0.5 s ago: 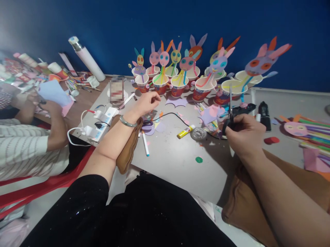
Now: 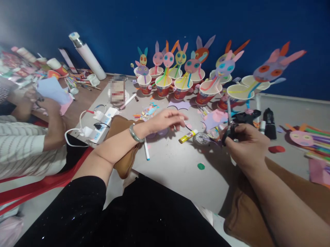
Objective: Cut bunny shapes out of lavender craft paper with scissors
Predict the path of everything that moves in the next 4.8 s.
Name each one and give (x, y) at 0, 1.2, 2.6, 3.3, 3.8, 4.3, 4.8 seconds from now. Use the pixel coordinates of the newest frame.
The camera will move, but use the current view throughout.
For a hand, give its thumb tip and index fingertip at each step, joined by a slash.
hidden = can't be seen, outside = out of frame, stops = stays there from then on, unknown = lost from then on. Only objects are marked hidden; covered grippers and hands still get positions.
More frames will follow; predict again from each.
black-handled scissors: (229, 125) (188, 155) (186, 153) (223, 129) (292, 119) (230, 132) (194, 139)
large lavender paper scrap: (180, 105) (180, 105) (180, 105) (207, 126) (255, 111) (259, 115) (263, 118)
small lavender paper scrap: (175, 139) (175, 139) (175, 139) (175, 139) (175, 139) (178, 121) (178, 115)
left hand: (185, 119)/(188, 120) (194, 135)/(188, 136) (163, 114)/(172, 111) (174, 131)/(191, 134) (176, 128)/(188, 130) (172, 114)/(181, 111) (170, 112)/(175, 110)
right hand: (223, 134)/(231, 134) (197, 153)/(198, 155) (194, 154)/(195, 155) (208, 134)/(221, 137) (253, 117)/(261, 126) unknown

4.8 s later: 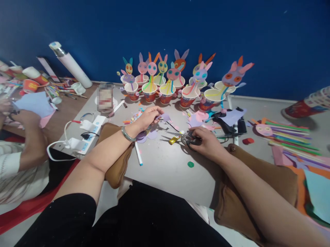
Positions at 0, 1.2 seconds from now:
black-handled scissors: (181, 139) (198, 135)
small lavender paper scrap: (165, 118) (181, 137)
left hand: (158, 116)/(162, 114) (181, 133)/(181, 135)

